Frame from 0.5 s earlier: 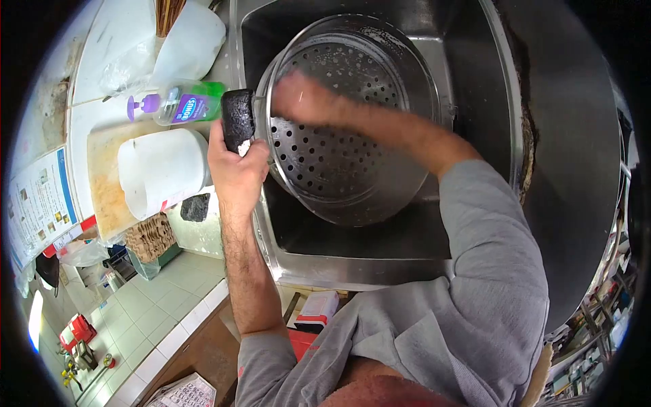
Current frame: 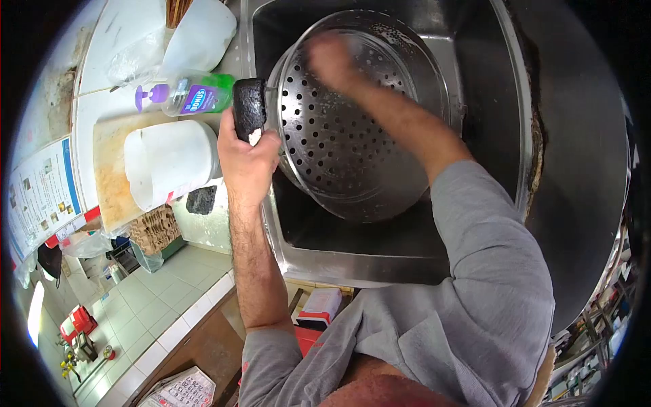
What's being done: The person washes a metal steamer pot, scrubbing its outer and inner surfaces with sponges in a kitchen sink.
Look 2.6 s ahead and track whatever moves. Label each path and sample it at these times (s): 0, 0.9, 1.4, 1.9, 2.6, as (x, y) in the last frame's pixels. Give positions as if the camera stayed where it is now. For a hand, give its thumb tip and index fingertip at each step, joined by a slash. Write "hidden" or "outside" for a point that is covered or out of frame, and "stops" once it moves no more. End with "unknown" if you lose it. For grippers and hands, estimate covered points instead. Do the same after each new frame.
dark scouring sponge: (328, 45) (309, 59) (381, 61) (353, 102) (307, 146)
right hand: (319, 69)/(318, 70) (312, 77)/(312, 77) (381, 75)/(384, 66) (335, 121)/(339, 104) (316, 171)/(309, 153)

